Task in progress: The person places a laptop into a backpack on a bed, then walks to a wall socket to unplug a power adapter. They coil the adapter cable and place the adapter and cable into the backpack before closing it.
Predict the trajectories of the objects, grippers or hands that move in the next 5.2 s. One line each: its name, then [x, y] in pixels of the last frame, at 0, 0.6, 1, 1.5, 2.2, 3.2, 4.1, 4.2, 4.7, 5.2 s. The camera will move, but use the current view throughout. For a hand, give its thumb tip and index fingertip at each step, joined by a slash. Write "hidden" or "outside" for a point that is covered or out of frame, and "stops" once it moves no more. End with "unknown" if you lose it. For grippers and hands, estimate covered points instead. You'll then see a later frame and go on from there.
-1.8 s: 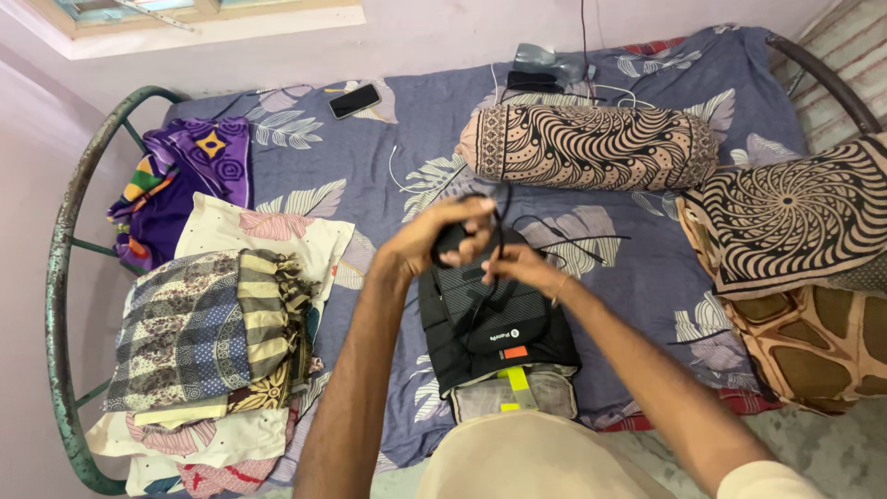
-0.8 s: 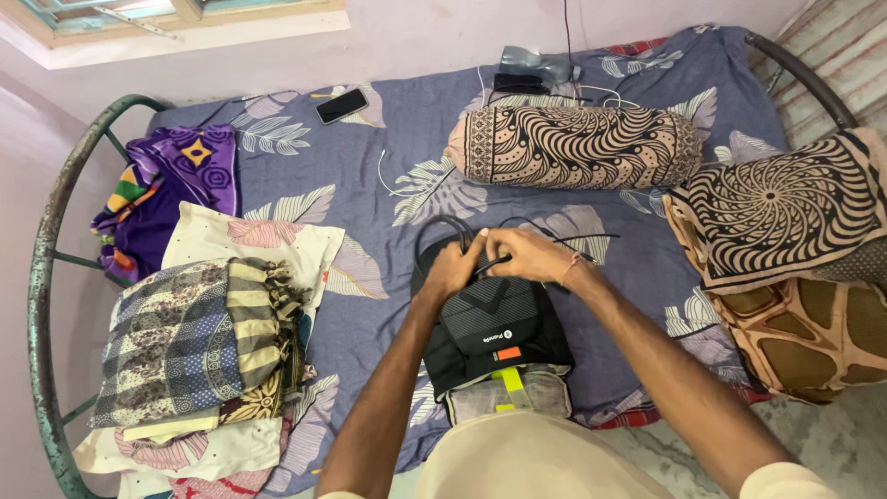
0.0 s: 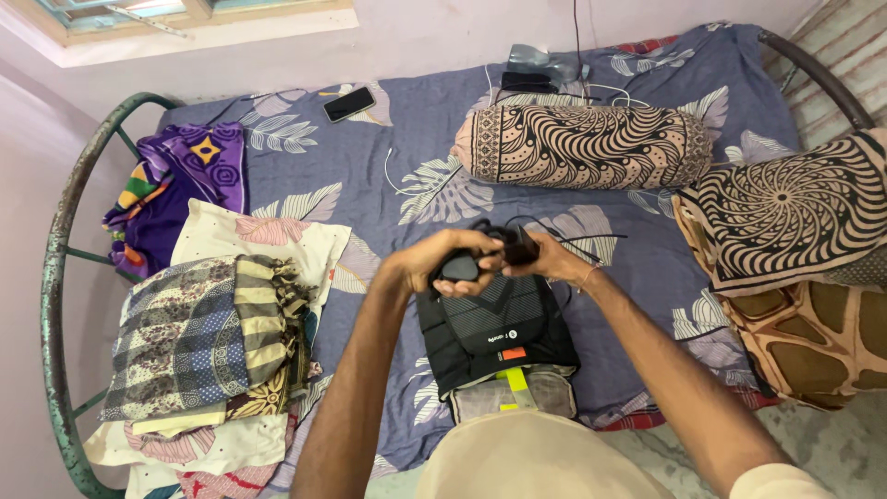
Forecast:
black power adapter with cable: [459, 268] [483, 210] [479, 226] [440, 253] [460, 290] [519, 253] [503, 198] [504, 212] [516, 258] [511, 229]
black power cord with plug: [456, 202] [464, 172] [436, 211] [404, 229] [386, 293] [363, 257] stops
left hand: [495, 241]/[480, 265] [491, 164]/[492, 190] [480, 185]/[482, 207] [453, 226]/[447, 243] [401, 287]/[394, 301] [544, 280]/[523, 242] [498, 211]/[497, 206] [501, 225]/[498, 214] [506, 263]/[512, 255] [504, 220]/[495, 225]
right hand: [506, 277]/[509, 249] [489, 282]/[487, 284] [497, 271]/[507, 288] [519, 270]/[529, 271] [504, 274]/[511, 283] [554, 192]/[549, 221] [498, 260]/[505, 256] [505, 254]/[512, 249] [511, 230]/[517, 237] [520, 237]/[515, 245]

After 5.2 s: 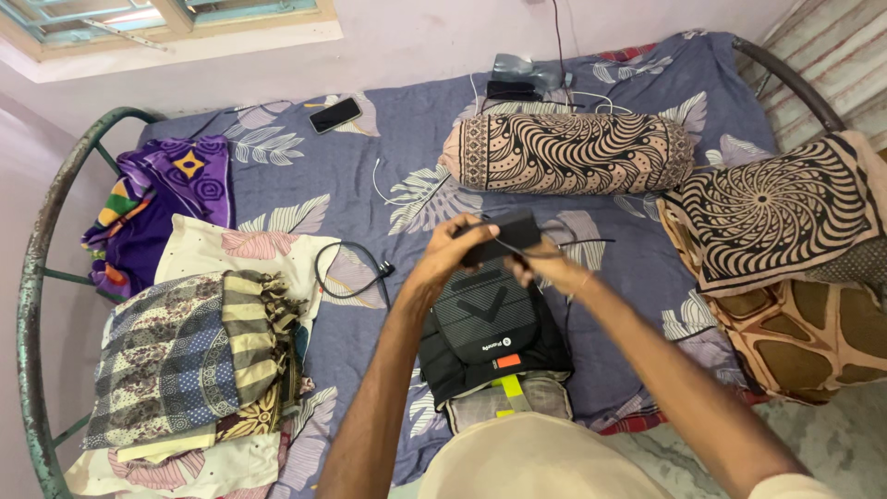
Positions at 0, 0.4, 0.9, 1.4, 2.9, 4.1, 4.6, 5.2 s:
black power adapter with cable: [500, 238] [491, 236] [513, 270] [488, 238] [484, 215] [477, 245] [492, 230] [468, 244]
left hand: [493, 230]/[484, 235] [498, 238]/[475, 232] [509, 263]/[506, 258] [476, 231]/[472, 236] [469, 201]/[457, 210] [472, 233]/[454, 234] [469, 217]/[472, 225] [457, 229]/[449, 238]
right hand: [509, 246]/[504, 253] [518, 283]/[524, 277] [516, 231]/[513, 226] [493, 268]/[486, 277] [483, 276]/[490, 282] [498, 257]/[508, 245] [496, 242]/[489, 254] [500, 273]/[480, 268]

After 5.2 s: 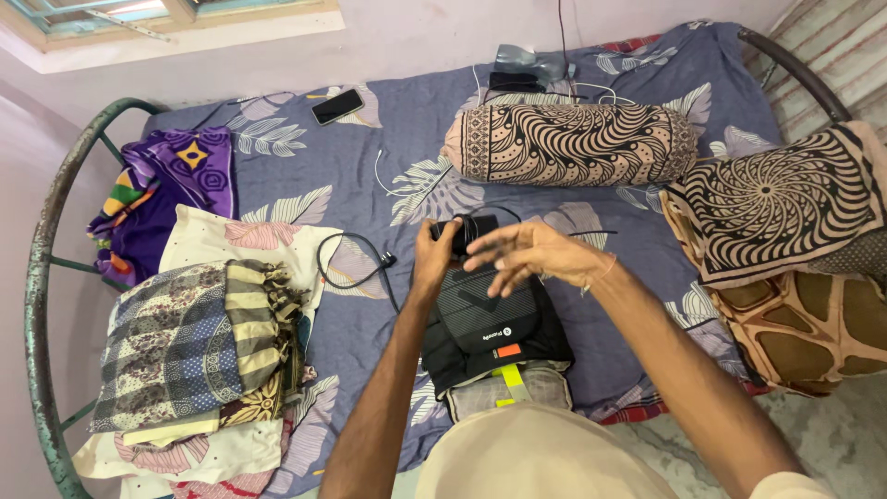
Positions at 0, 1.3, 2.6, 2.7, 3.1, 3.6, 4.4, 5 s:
black power adapter with cable: [467, 233] [385, 309] [323, 348] [319, 347] [334, 333] [366, 296] [388, 262] [396, 255]
black power cord with plug: [353, 262] [353, 262] [351, 266] [354, 269] [366, 290] [405, 282] [433, 261] [446, 251]
left hand: [456, 218]/[449, 228] [398, 295]/[381, 307] [345, 352]/[310, 317] [343, 359]/[307, 314] [317, 348]/[327, 297] [381, 314]/[377, 278] [404, 290]/[409, 250] [414, 282]/[426, 252]
right hand: [498, 260]/[478, 255] [410, 298]/[407, 301] [388, 346]/[385, 338] [389, 318]/[384, 314] [389, 282]/[380, 279] [410, 272]/[395, 262] [444, 252]/[429, 239] [458, 248]/[439, 231]

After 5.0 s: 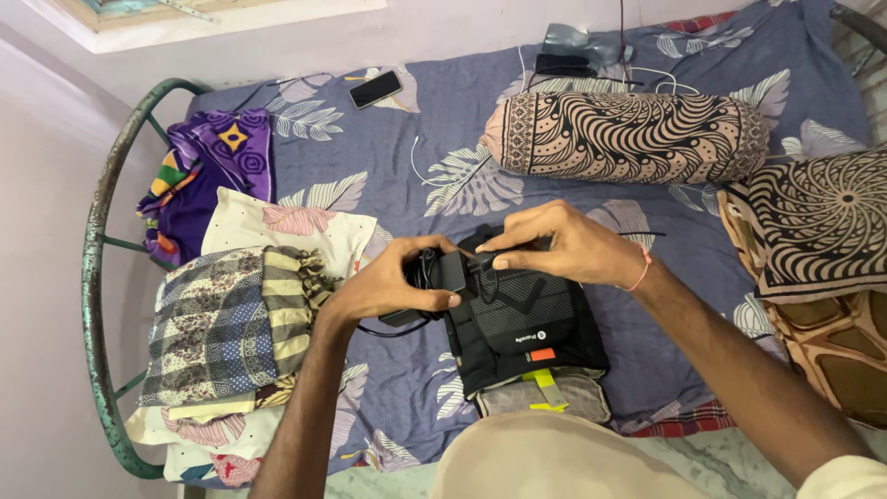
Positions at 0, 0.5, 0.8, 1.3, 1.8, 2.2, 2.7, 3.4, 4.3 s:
black power adapter with cable: [435, 274] [453, 271] [457, 276] [463, 267] [470, 284] [438, 223] [385, 113] [502, 251] [447, 251]
black power cord with plug: [485, 265] [517, 258] [511, 272] [510, 261] [517, 282] [563, 180] [428, 236] [528, 236] [514, 204]
left hand: [453, 305]/[466, 270] [464, 310]/[467, 269] [468, 312]/[470, 277] [485, 297]/[475, 268] [491, 312]/[483, 280] [466, 218]/[472, 194] [410, 74]/[367, 84] [531, 267]/[512, 246] [464, 200]/[471, 197]
right hand: [500, 270]/[482, 250] [529, 263]/[512, 238] [524, 279]/[504, 251] [518, 269]/[499, 246] [519, 289]/[503, 266] [524, 223]/[518, 237] [487, 312]/[476, 301] [560, 234]/[550, 219] [549, 241]/[549, 242]

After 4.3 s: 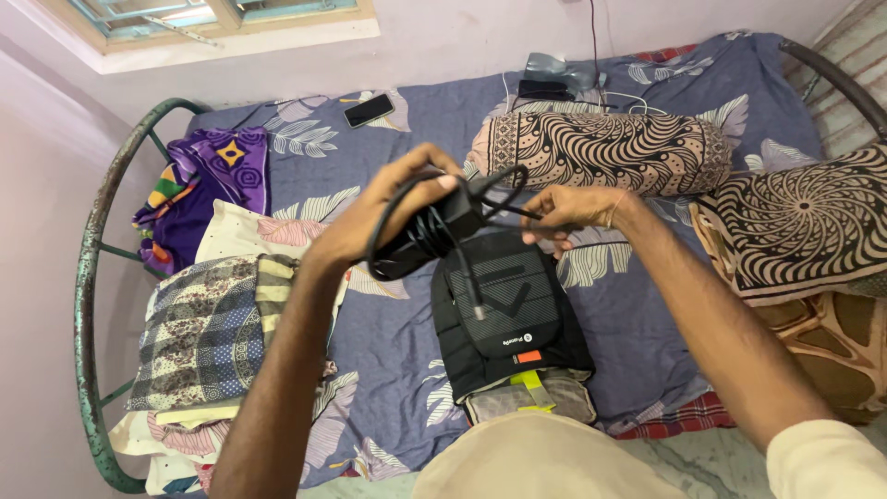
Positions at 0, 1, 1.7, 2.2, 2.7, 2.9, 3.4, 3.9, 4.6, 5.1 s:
black power adapter with cable: [432, 230] [473, 249] [481, 203] [495, 215] [517, 250] [533, 270] [577, 316] [594, 339] [559, 269] [475, 233]
black power cord with plug: [495, 197] [484, 247] [520, 180] [515, 184] [519, 207] [535, 230] [579, 258] [593, 291] [574, 207] [526, 201]
left hand: [447, 182]/[454, 182] [470, 207]/[457, 200] [452, 176]/[466, 176] [475, 197]/[472, 174] [504, 237]/[501, 220] [520, 264]/[511, 225] [511, 347]/[500, 336] [576, 341]/[562, 321] [546, 253]/[541, 244] [454, 203]/[476, 220]
right hand: [529, 236]/[529, 239] [519, 261]/[526, 234] [512, 220]/[501, 195] [501, 277]/[488, 227] [521, 253]/[510, 239] [534, 269]/[527, 256] [581, 314]/[573, 301] [595, 340]/[583, 325] [564, 289]/[560, 248] [608, 267]/[599, 251]

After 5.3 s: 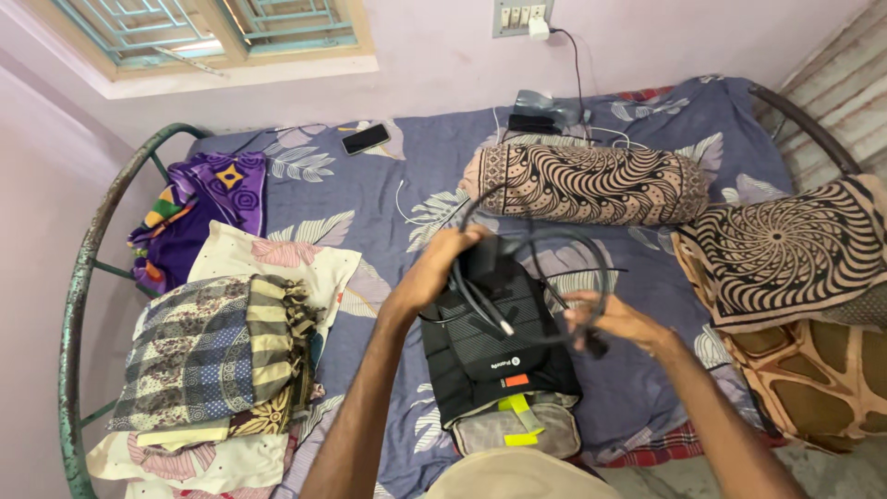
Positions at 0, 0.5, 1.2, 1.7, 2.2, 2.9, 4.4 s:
black power adapter with cable: [478, 263] [440, 193] [501, 269] [460, 220] [470, 244] [498, 271] [521, 266]
black power cord with plug: [541, 263] [491, 198] [508, 210] [499, 233] [486, 257] [537, 279] [531, 242]
left hand: [468, 234]/[479, 251] [429, 163]/[428, 181] [497, 242]/[493, 239] [440, 196]/[449, 193] [462, 217]/[447, 225] [486, 245]/[490, 266] [466, 236]/[474, 239]
right hand: [573, 311]/[560, 291] [526, 291]/[519, 281] [534, 201]/[534, 198] [513, 263]/[503, 280] [487, 318]/[489, 303] [495, 241]/[479, 239] [530, 239]/[511, 237]

